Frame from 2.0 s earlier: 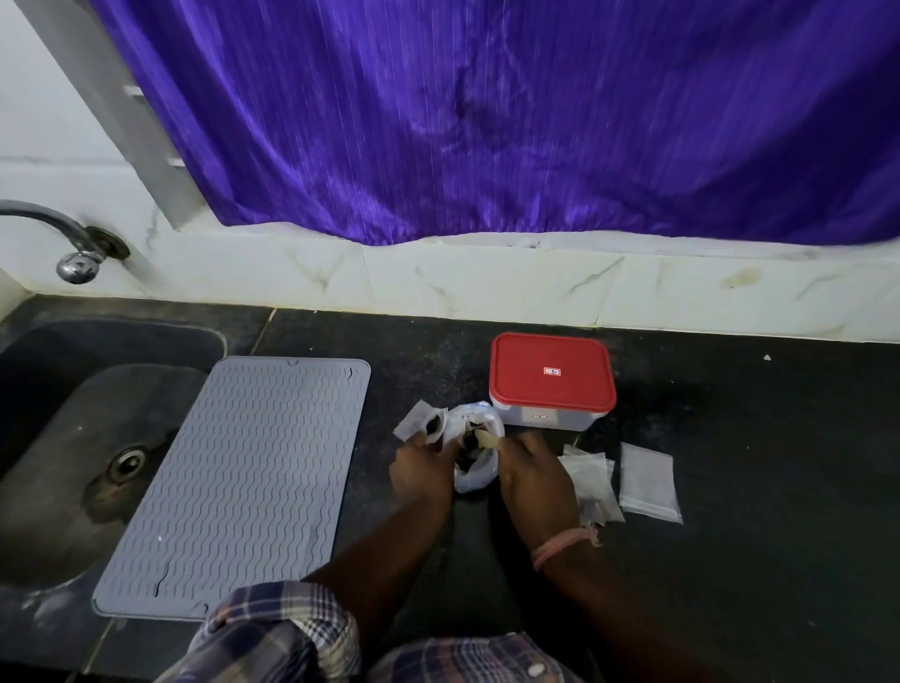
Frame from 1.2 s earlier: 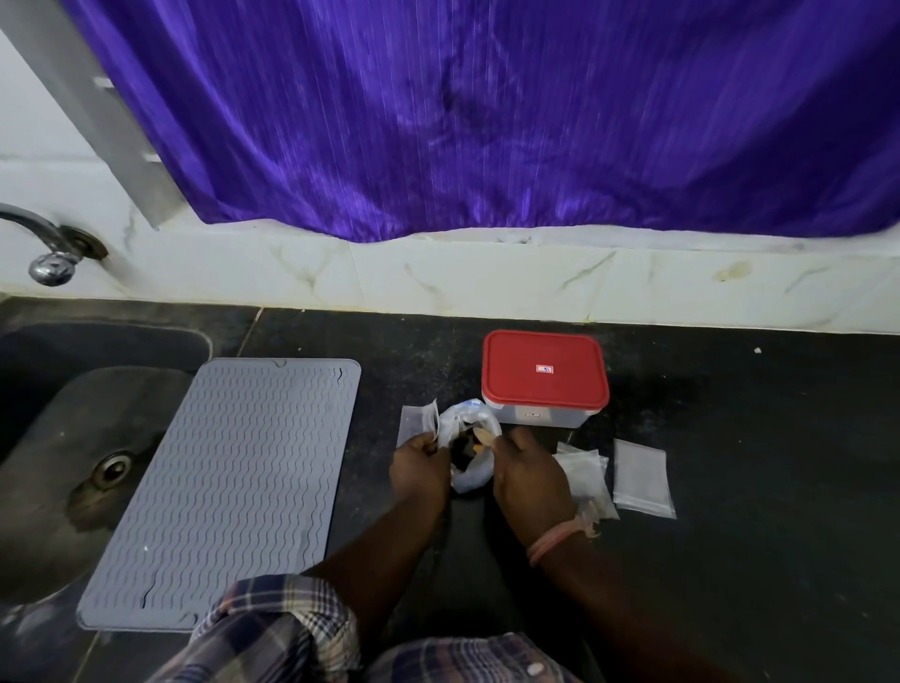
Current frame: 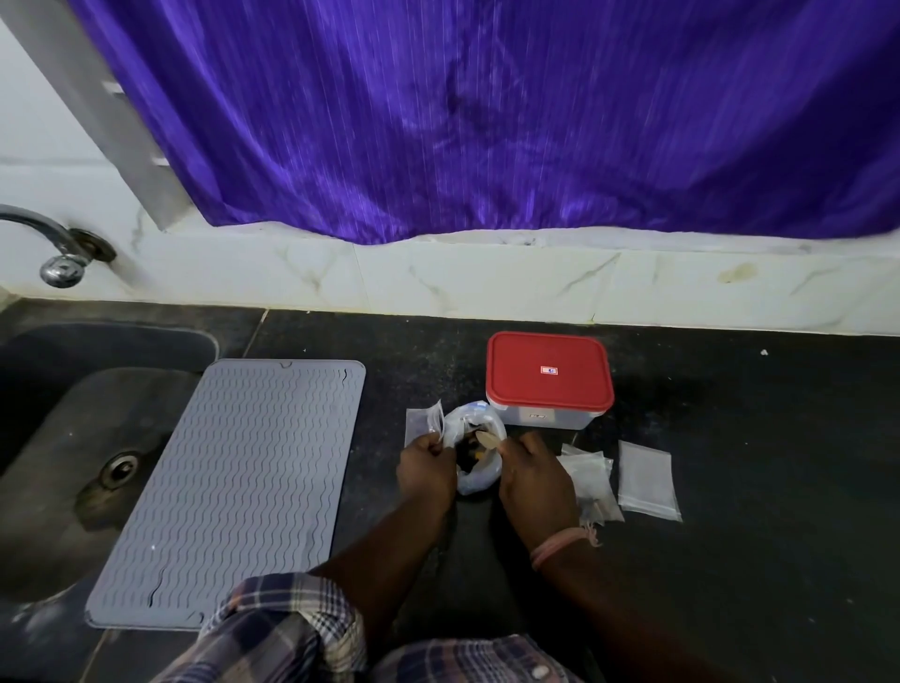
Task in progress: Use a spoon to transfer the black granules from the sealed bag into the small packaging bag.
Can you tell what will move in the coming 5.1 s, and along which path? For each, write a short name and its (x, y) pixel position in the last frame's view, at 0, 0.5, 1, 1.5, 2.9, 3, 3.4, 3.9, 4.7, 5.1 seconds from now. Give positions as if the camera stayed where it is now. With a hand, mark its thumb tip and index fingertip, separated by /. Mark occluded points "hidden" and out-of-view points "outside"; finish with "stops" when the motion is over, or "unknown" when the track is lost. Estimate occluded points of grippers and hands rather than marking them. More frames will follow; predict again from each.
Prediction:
small wooden spoon: (491, 441) (489, 454) (493, 460) (492, 452) (437, 431) (443, 428) (492, 455) (498, 462) (511, 479) (511, 479)
small clear zip bag: (425, 425) (429, 421) (436, 418) (430, 416) (424, 429) (424, 432) (420, 433) (428, 441) (497, 421) (519, 413)
left hand: (445, 453)/(448, 444) (452, 454)/(454, 442) (453, 453)/(455, 441) (443, 428)/(453, 438) (425, 441)/(430, 441) (421, 438)/(427, 442) (403, 430)/(408, 430) (402, 409)/(414, 412) (523, 442)/(520, 418) (499, 400)/(526, 409)
right hand: (504, 479)/(505, 470) (513, 458)/(501, 462) (521, 462)/(512, 462) (526, 461)/(517, 455) (449, 471)/(443, 455) (459, 457)/(452, 451) (516, 455)/(508, 461) (444, 431)/(442, 412) (524, 398)/(520, 393) (550, 385)/(536, 385)

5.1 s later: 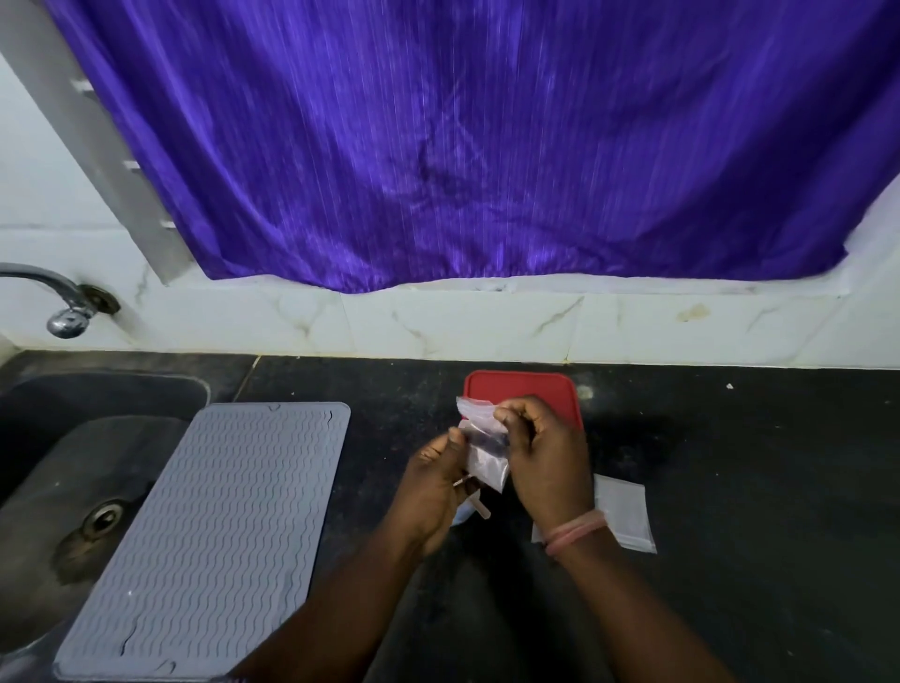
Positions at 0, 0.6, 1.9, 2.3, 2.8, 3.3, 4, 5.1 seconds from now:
small clear zip bag: (484, 442) (489, 437) (501, 447) (508, 441) (508, 437) (520, 443) (541, 483) (579, 580)
left hand: (465, 431)/(492, 439) (482, 440)/(489, 433) (498, 455)/(503, 462) (503, 450)/(493, 478) (509, 457)/(503, 482) (510, 456)/(503, 446) (540, 449)/(544, 460) (568, 554)/(566, 553)
right hand: (511, 415)/(498, 415) (511, 411)/(500, 410) (516, 424)/(519, 436) (524, 419)/(524, 422) (521, 427)/(520, 429) (535, 426)/(531, 425) (553, 458)/(542, 446) (596, 556)/(583, 567)

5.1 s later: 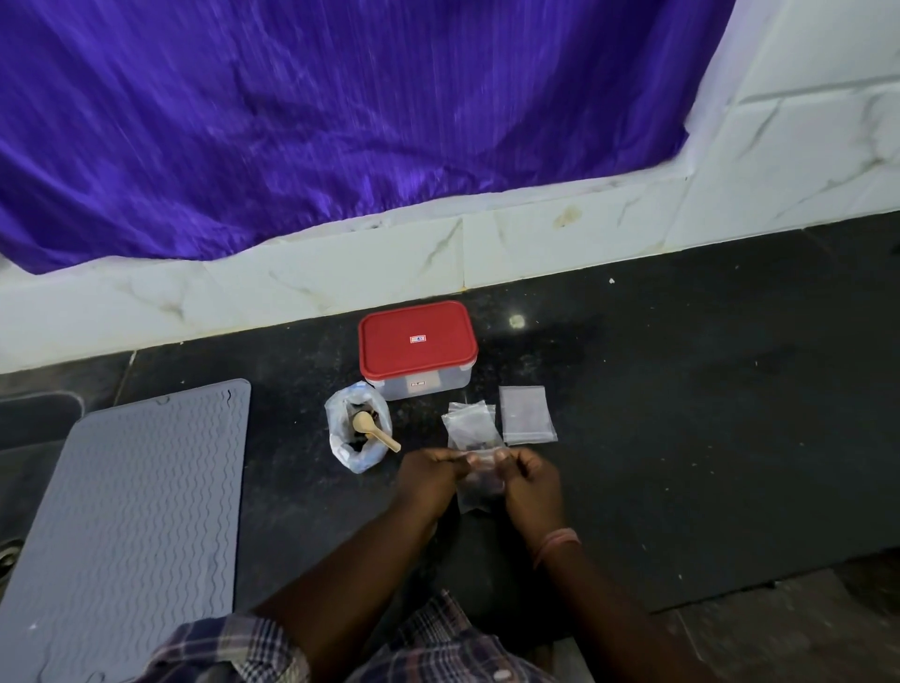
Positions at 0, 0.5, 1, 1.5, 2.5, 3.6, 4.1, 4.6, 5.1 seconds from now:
small wooden spoon: (375, 431) (375, 431) (375, 431) (375, 431) (375, 431) (355, 414) (363, 423) (375, 423) (376, 411)
small clear zip bag: (481, 479) (498, 459) (508, 460) (488, 453) stops
small clear zip bag: (527, 414) (527, 414) (533, 405) (496, 384) (344, 382) (291, 458) (285, 432) (279, 408) (278, 408)
left hand: (475, 461)/(475, 460) (487, 450)/(490, 434) (501, 460)/(502, 441) (496, 388)/(500, 390) (333, 397)/(334, 393) (339, 462)/(345, 462) unknown
right hand: (501, 456)/(491, 468) (524, 437)/(520, 428) (543, 436)/(538, 430) (508, 395)/(495, 400) (375, 368)/(365, 366) (378, 417)/(377, 418) (387, 426)/(383, 431) (402, 415)/(391, 418) (412, 406)/(398, 409)

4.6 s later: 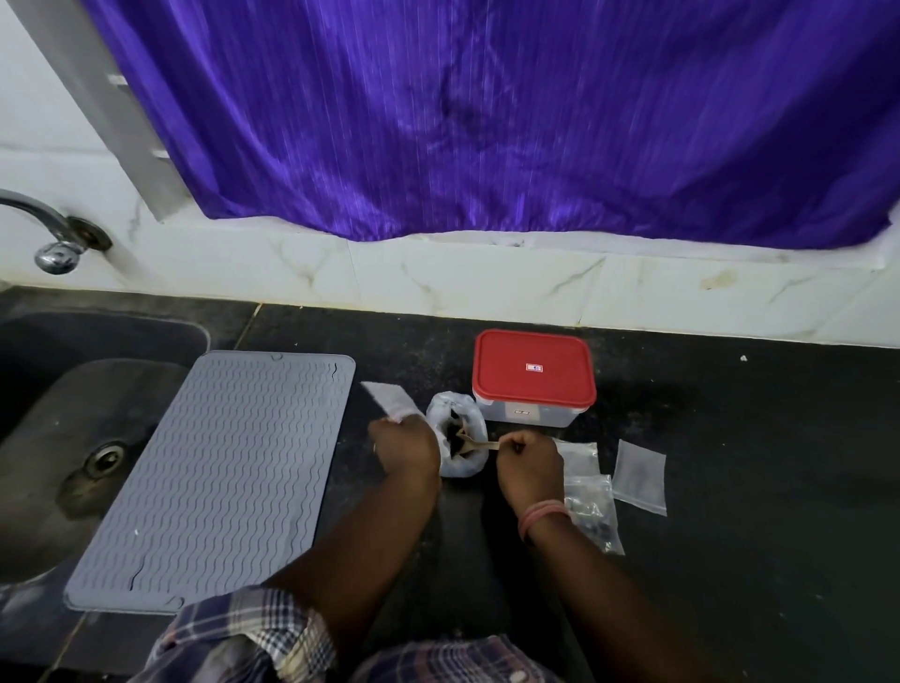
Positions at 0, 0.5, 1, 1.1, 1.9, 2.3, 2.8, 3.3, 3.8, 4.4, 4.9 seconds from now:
small wooden spoon: (482, 445) (488, 433) (463, 413) (464, 412) (487, 409) (478, 429) (481, 446) (492, 443) (494, 427) (448, 408) (492, 418)
small clear zip bag: (394, 401) (398, 403) (420, 408) (423, 408) (412, 422) (415, 425) (424, 420) (416, 412) (429, 408) (432, 407) (424, 412)
left hand: (406, 422)/(397, 425) (390, 403)/(387, 390) (412, 403)/(420, 402) (418, 402)/(422, 398) (409, 428)/(417, 425) (422, 426)/(424, 432) (448, 431)/(456, 447) (409, 404)/(414, 417) (420, 404)/(426, 404) (425, 413)/(431, 404) (414, 418)/(420, 412)
right hand: (508, 443)/(495, 443) (521, 437)/(507, 437) (502, 407)/(494, 424) (495, 406)/(486, 419) (523, 415)/(516, 416) (492, 450)/(484, 441) (505, 451)/(494, 452) (523, 453)/(511, 451) (532, 437)/(520, 426) (467, 431)/(453, 419) (525, 422)/(518, 421)

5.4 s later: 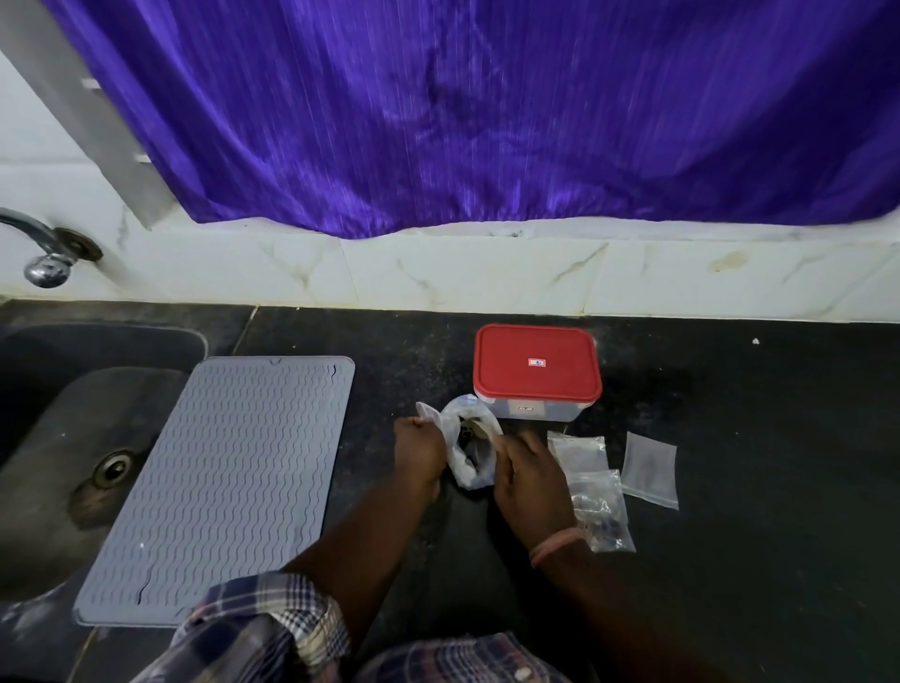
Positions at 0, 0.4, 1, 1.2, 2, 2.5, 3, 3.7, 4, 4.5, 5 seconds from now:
small wooden spoon: (485, 434) (486, 443) (489, 450) (492, 444) (514, 440) (517, 465) (487, 458) (483, 463) (489, 452) (478, 421) (452, 420)
white plastic bag of black granules: (471, 442) (472, 441) (478, 444) (478, 444) (478, 444) (491, 465) (480, 457) (466, 446) (464, 448) (460, 456) (460, 456)
small clear zip bag: (429, 415) (427, 408) (425, 414) (423, 413) (426, 420) (439, 422) (428, 424) (412, 428) (410, 424) (430, 416) (441, 413)
left hand: (424, 399)/(434, 425) (423, 398)/(432, 426) (431, 412)/(443, 422) (430, 418)/(441, 422) (435, 433)/(440, 428) (443, 427)/(460, 435) unknown
right hand: (504, 454)/(495, 446) (501, 466)/(490, 452) (517, 469)/(501, 467) (520, 457)/(510, 455) (540, 461)/(535, 450) (539, 465)/(542, 473) (508, 460)/(506, 473) (511, 479)/(491, 481) (525, 473)/(509, 465) (521, 432)/(506, 432) (467, 429)/(466, 430)

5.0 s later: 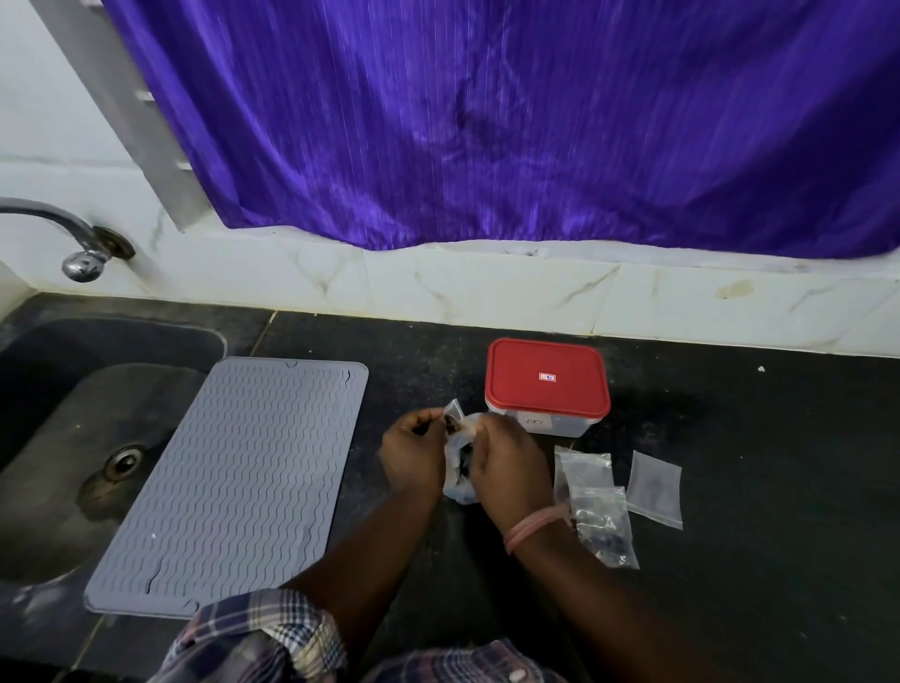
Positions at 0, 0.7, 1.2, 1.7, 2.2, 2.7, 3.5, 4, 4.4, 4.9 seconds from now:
small wooden spoon: (465, 425) (505, 464) (486, 467) (500, 489) stops
small clear zip bag: (453, 420) (427, 425) (423, 438) (469, 441) (509, 446) (568, 484) (608, 588) (614, 558) (621, 556) (601, 556)
small clear zip bag: (654, 490) (654, 490) (654, 490) (654, 490) (654, 490) (654, 490) (654, 490) (654, 490) (657, 489) (615, 462)
left hand: (435, 426)/(442, 415) (414, 424)/(418, 413) (408, 435)/(410, 422) (453, 417)/(465, 414) (496, 426)/(499, 423) (559, 449)/(564, 455) (588, 551)/(587, 556) (607, 528)/(593, 519) (591, 519)/(586, 497) (608, 464)/(612, 474)
right hand: (478, 436)/(477, 436) (535, 468)/(529, 463) (506, 477)/(496, 478) (481, 429)/(481, 392) (525, 417)/(524, 414) (583, 449)/(574, 459) (607, 559)/(602, 555) (630, 517)/(629, 514) (659, 534)/(656, 531) (612, 482)/(604, 483)

